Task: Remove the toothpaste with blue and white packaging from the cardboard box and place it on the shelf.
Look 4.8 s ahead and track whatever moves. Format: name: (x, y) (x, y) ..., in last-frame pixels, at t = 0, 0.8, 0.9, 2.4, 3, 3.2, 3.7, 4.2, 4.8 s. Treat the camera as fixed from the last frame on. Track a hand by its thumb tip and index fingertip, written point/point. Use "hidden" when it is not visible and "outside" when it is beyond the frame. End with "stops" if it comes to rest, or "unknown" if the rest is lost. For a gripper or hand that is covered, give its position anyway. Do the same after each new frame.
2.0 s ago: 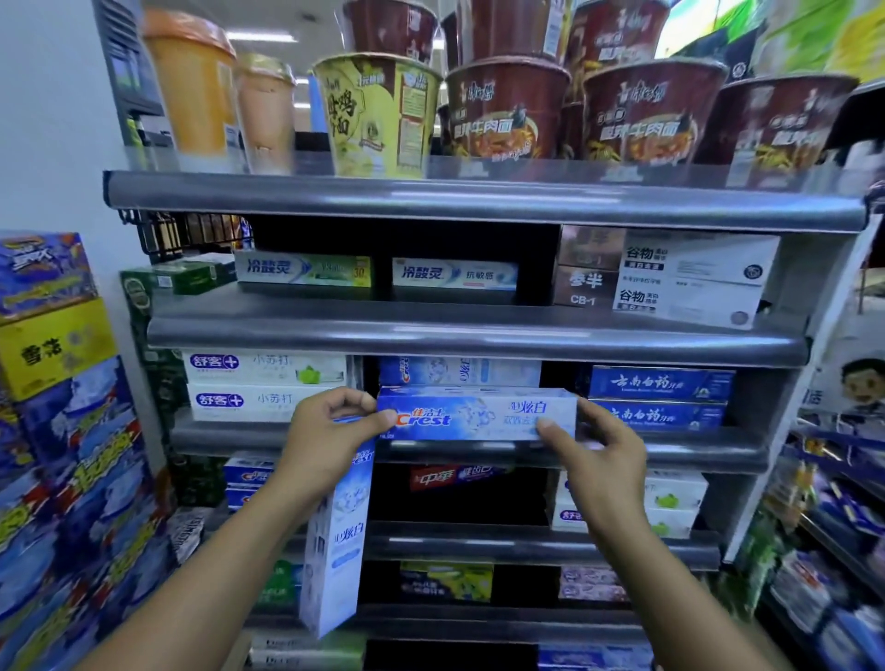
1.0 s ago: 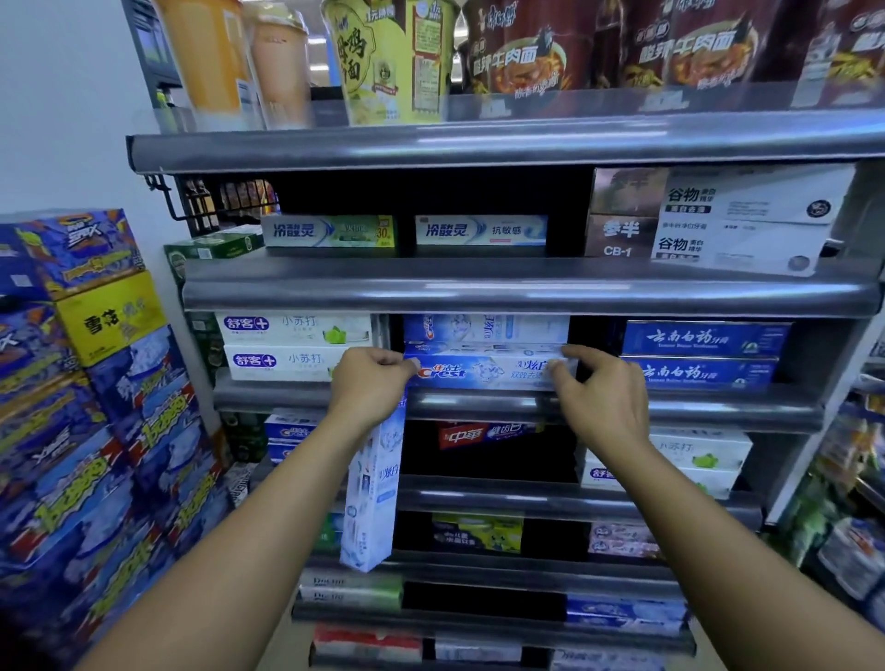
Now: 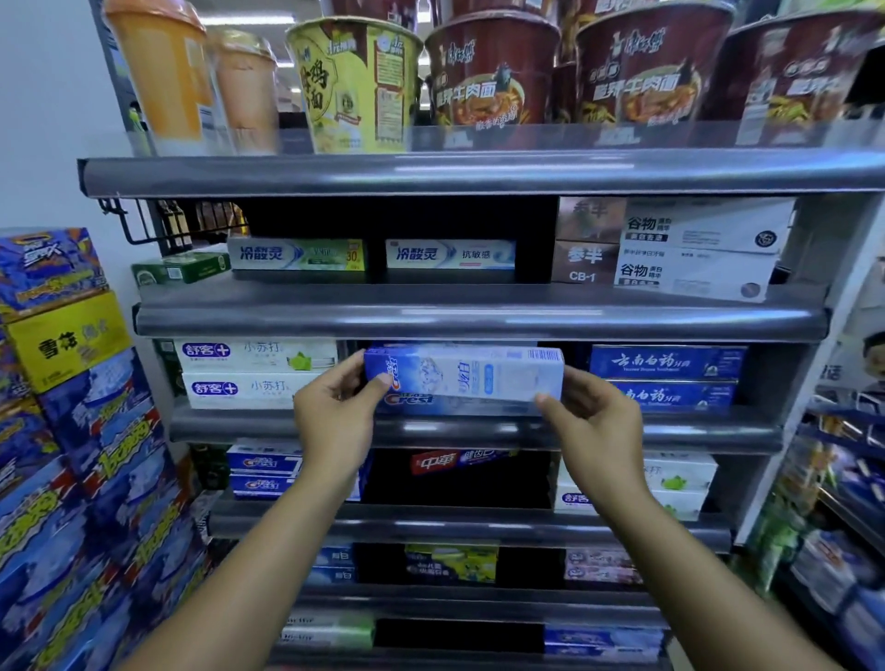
blue and white Crest toothpaste box: (465, 375) (458, 358) (456, 356) hidden hidden hidden hidden hidden hidden
left hand: (386, 377)/(377, 351) (393, 367)/(370, 356) (394, 367)/(372, 358) outside outside outside outside outside outside
right hand: (540, 397)/(548, 367) (526, 369)/(536, 365) (525, 368)/(533, 366) outside outside outside outside outside outside

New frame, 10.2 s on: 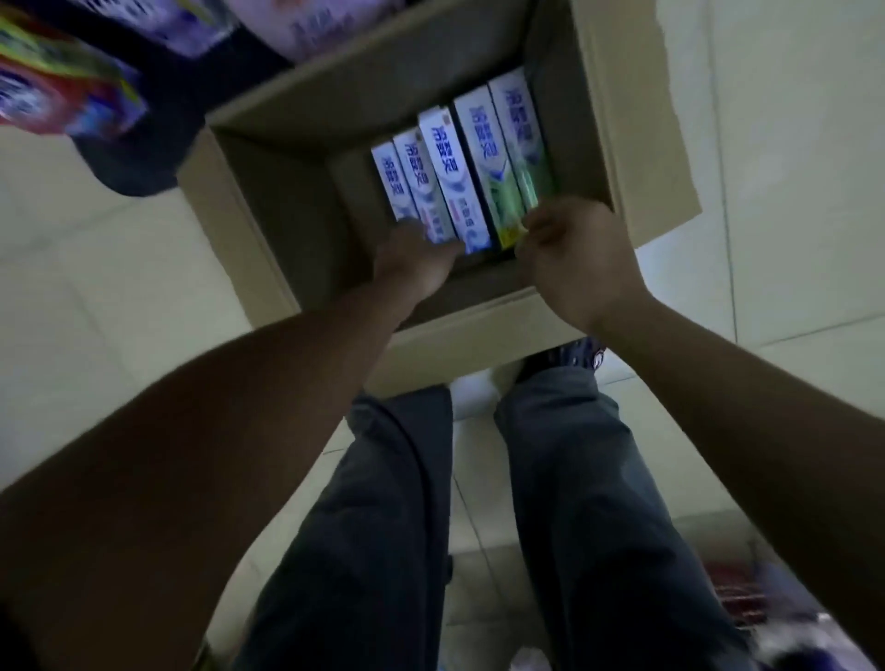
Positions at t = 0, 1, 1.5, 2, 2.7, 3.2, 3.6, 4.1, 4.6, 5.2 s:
blue and white Lengsuanling toothpaste box: (454, 180) (466, 177) (516, 192) (540, 164) hidden hidden hidden hidden hidden hidden
blue and white Lengsuanling toothpaste box: (396, 184) (396, 184) (395, 193) (395, 204) hidden hidden hidden hidden hidden hidden
left hand: (461, 237)/(430, 233) (481, 193)/(474, 213) unknown
right hand: (531, 245)/(522, 232) (488, 224)/(503, 213) (533, 227)/(556, 195) (584, 197)/(634, 150) unknown

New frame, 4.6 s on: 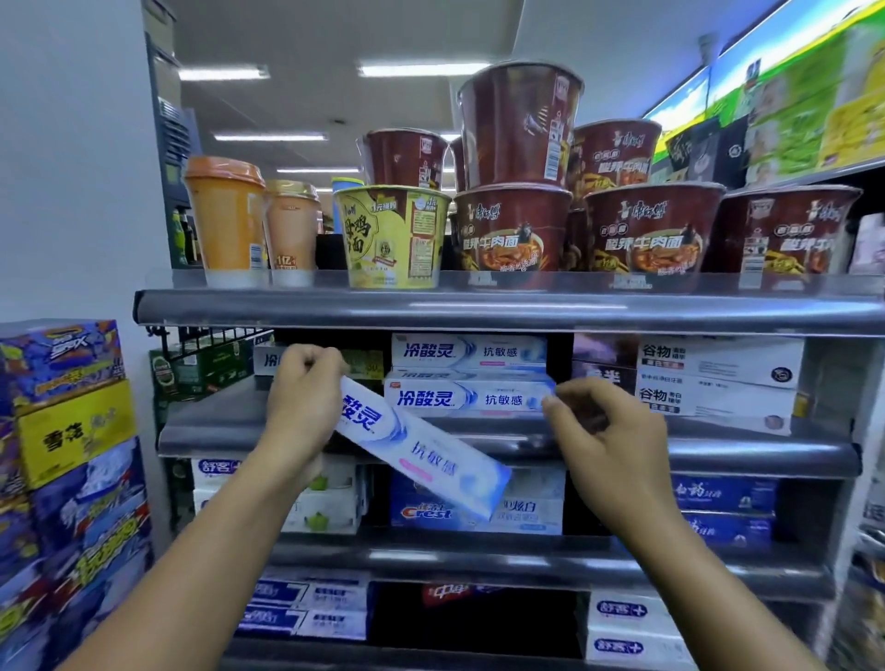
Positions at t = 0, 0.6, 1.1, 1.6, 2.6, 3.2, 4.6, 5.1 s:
blue and white Lengsuanling toothpaste box: (415, 445) (472, 361) stops
left hand: (336, 362)/(336, 368) (391, 356)/(386, 341) (406, 372)/(386, 363) (382, 373)/(366, 356) outside outside outside outside
right hand: (547, 398)/(550, 398) (550, 378)/(556, 358) (536, 384)/(551, 381) (574, 387)/(584, 375) outside outside outside outside

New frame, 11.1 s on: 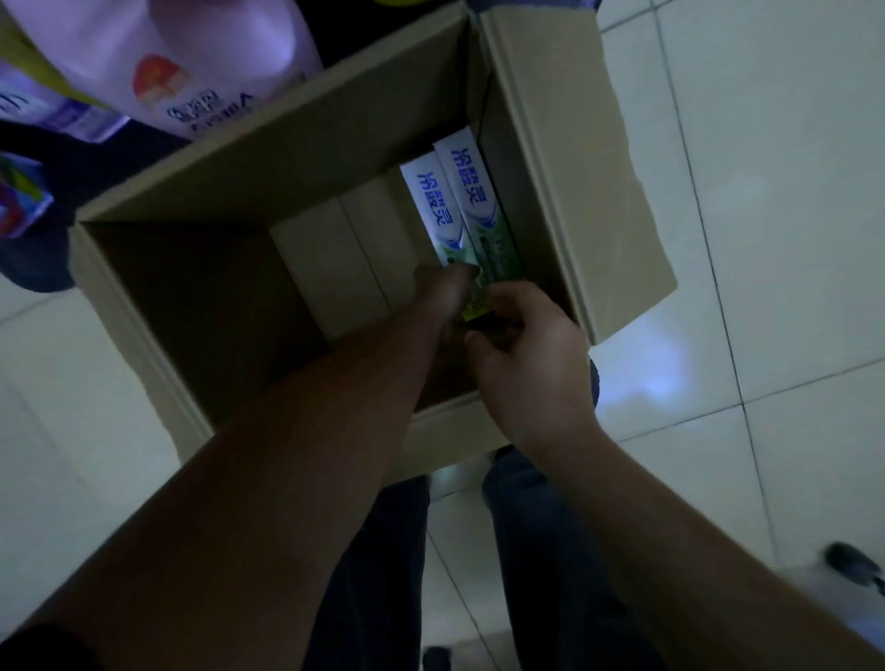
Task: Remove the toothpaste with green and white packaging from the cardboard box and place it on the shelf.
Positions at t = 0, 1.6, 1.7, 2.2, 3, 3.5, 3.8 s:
green and white toothpaste box: (442, 228) (542, 318) (559, 318) hidden hidden hidden hidden
green and white toothpaste box: (478, 205) (476, 194) (461, 192) hidden hidden hidden hidden
left hand: (474, 272)/(456, 281) (470, 187)/(437, 150) (455, 209)/(433, 164) unknown
right hand: (475, 336)/(479, 292) (595, 366)/(615, 355) (630, 368)/(649, 350) unknown

